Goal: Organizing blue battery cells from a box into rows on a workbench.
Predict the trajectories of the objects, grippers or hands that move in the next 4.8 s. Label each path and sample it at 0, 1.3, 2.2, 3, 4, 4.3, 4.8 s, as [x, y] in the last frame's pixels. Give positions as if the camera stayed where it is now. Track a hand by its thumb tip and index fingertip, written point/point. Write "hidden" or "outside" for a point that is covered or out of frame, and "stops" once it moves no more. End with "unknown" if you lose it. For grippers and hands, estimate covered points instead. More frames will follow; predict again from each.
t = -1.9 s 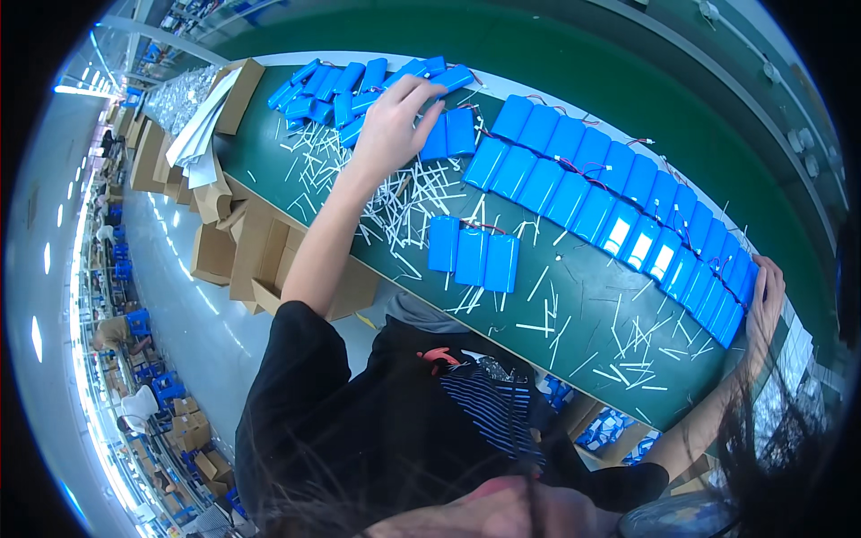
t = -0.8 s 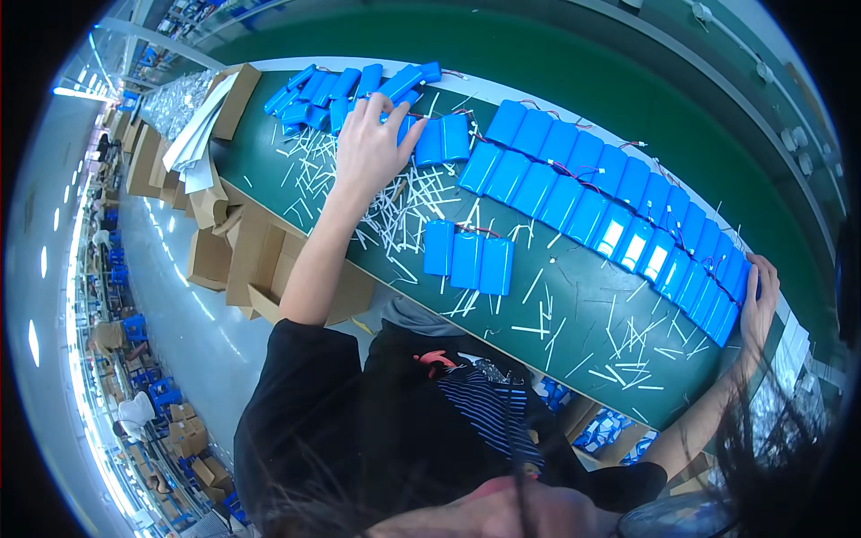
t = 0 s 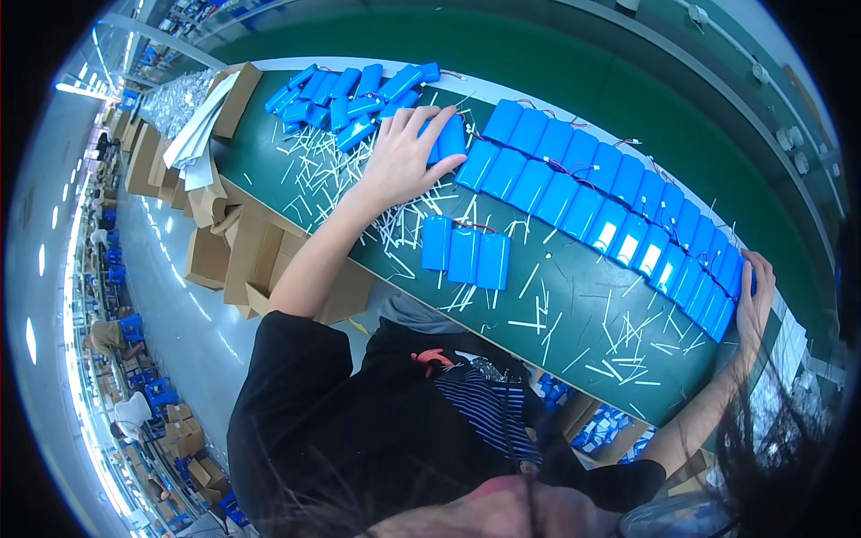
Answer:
bunch of blue battery packs: [441, 139] [734, 356] [725, 337] stops
set of three blue battery packs: [464, 254] hidden hidden hidden [474, 257] [477, 259] [504, 238]
left hand: [459, 155]/[453, 107] [723, 371]/[752, 336] [712, 341]/[737, 325] [690, 352]/[719, 332] [457, 283]/[464, 211] [452, 277]/[472, 203] [479, 272]/[519, 191]
right hand: [745, 265]/[742, 255] [784, 295]/[770, 289] [762, 264]/[750, 264] [769, 282]/[758, 275] [463, 289]/[474, 231] [464, 286]/[481, 227] [485, 259]/[518, 194]

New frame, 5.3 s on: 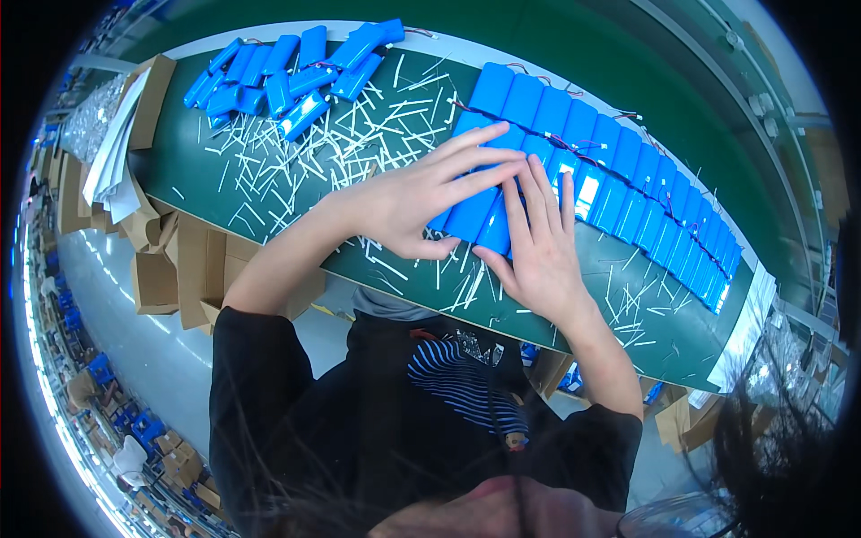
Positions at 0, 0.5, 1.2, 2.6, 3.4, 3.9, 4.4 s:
blue battery pack: [357, 46] [357, 46] [404, 107] [420, 122] stops
blue battery pack: [387, 32] [387, 32] [387, 32] [393, 46] [381, 50] stops
blue battery pack: [357, 75] [357, 75] [357, 75] [400, 68] stops
blue battery pack: [303, 114] [303, 114] [303, 114] [303, 114] [326, 119] [340, 140] [340, 140]
blue battery pack: [312, 81] [312, 81] [312, 81] [312, 81] [312, 81] [325, 95] [332, 116]
left hand: [467, 264]/[518, 170] [480, 244]/[517, 174] [411, 100]/[398, 67] [386, 37]/[388, 28] [323, 119]/[314, 102] [325, 88]/[325, 75] [289, 97]/[284, 73]
right hand: [472, 249]/[504, 176] [478, 250]/[509, 171] [522, 228]/[529, 177] [537, 227]/[544, 179] [542, 221]/[547, 174] unknown

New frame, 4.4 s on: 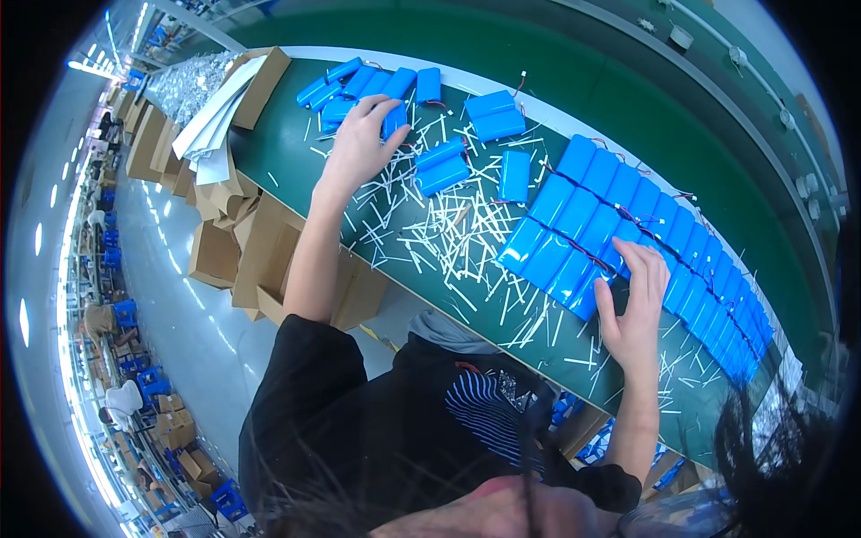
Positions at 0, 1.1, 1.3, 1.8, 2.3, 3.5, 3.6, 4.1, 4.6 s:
blue battery pack: [443, 175] [443, 175] [443, 175] [443, 175] [443, 175] [460, 186] stops
blue battery pack: [394, 121] [406, 121] [421, 126] [422, 130] [431, 138] [427, 147] [423, 147] [425, 137] [430, 138]
blue battery pack: [428, 85] [428, 85] [428, 85] [424, 86] [429, 122] hidden hidden hidden hidden
left hand: [396, 123]/[395, 100] [407, 131]/[423, 110] [414, 131]/[433, 112] [429, 92]/[435, 64] [444, 164]/[466, 133] [439, 189]/[451, 131] [439, 183]/[449, 128] [444, 171]/[451, 117] [452, 170]/[449, 115]
right hand: [599, 283]/[612, 242] [590, 283]/[600, 246] [589, 283]/[599, 246] [592, 285]/[600, 249] [591, 285]/[599, 247] [444, 202]/[464, 156] [428, 214]/[438, 167] [403, 476]/[426, 467] [510, 197]/[486, 159]

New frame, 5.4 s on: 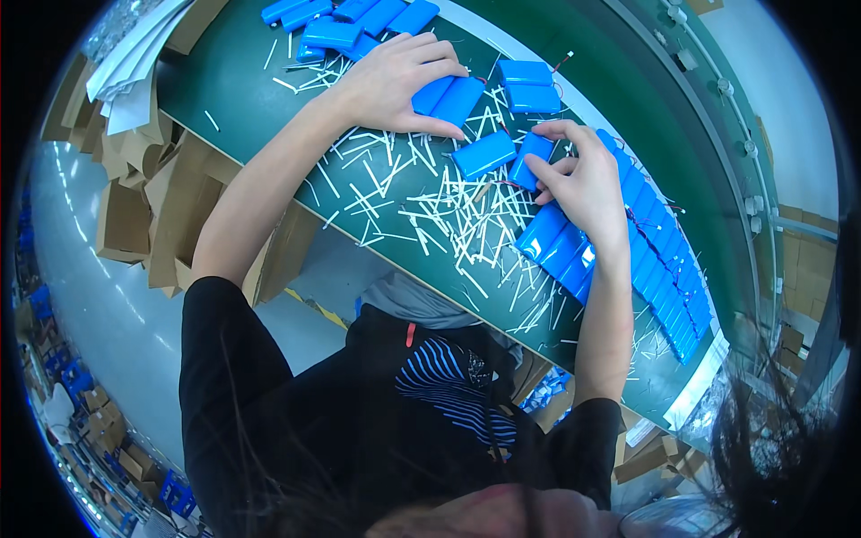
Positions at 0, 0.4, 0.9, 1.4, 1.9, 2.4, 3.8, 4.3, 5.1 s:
blue battery pack: [531, 160] [499, 150] [534, 244] hidden hidden hidden [600, 293] stops
blue battery pack: [484, 155] [470, 155] [532, 228] [591, 289] hidden hidden [586, 282] stops
blue battery pack: [457, 104] [455, 103] [424, 95] [444, 132] [619, 320] [638, 347] [647, 334] stops
blue battery pack: [432, 95] [430, 94] [407, 86] [439, 121] [606, 310] [636, 323] stops
left hand: [456, 138]/[464, 72] [456, 138]/[464, 74] [425, 128]/[442, 70] [444, 182]/[472, 104] [597, 331]/[635, 300] [593, 335]/[643, 315] [610, 278]/[626, 292] [348, 173]/[347, 165] [530, 99]/[550, 65]
right hand: [526, 170]/[532, 133] [442, 171]/[485, 115] [486, 247]/[544, 175] [554, 297]/[612, 257] [622, 322]/[638, 298] [620, 343]/[652, 329] [598, 341]/[617, 330] [585, 339]/[592, 330] [580, 327]/[583, 320]

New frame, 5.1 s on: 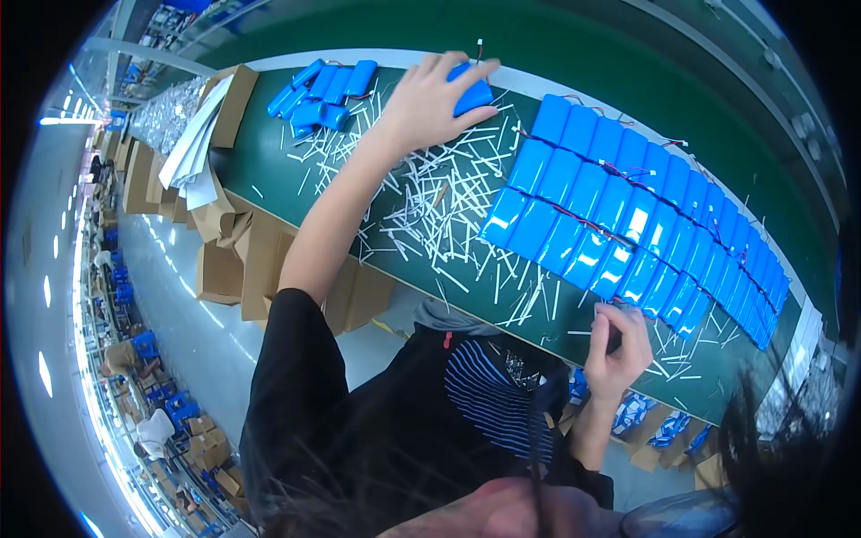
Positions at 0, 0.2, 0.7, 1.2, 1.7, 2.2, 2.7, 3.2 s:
blue battery pack: [461, 75] [461, 73] [433, 91] [431, 97] [416, 115] [429, 112] [607, 267] [713, 355]
blue battery pack: [472, 97] [468, 104] [460, 120] [463, 132] [700, 347] [694, 328] [702, 322] [703, 320]
left hand: [482, 99]/[483, 61] [487, 102]/[489, 67] [436, 98]/[455, 78] [430, 100]/[441, 74] [422, 124]/[438, 87] [420, 134]/[427, 85] [575, 286]/[617, 223] [607, 324]/[655, 289]
right hand: [599, 316]/[599, 308] [598, 318]/[596, 310] [541, 284]/[535, 278] [475, 144]/[459, 118] [716, 351]/[717, 311] [681, 339]/[708, 313] [686, 342]/[708, 327] [705, 356]/[732, 341]

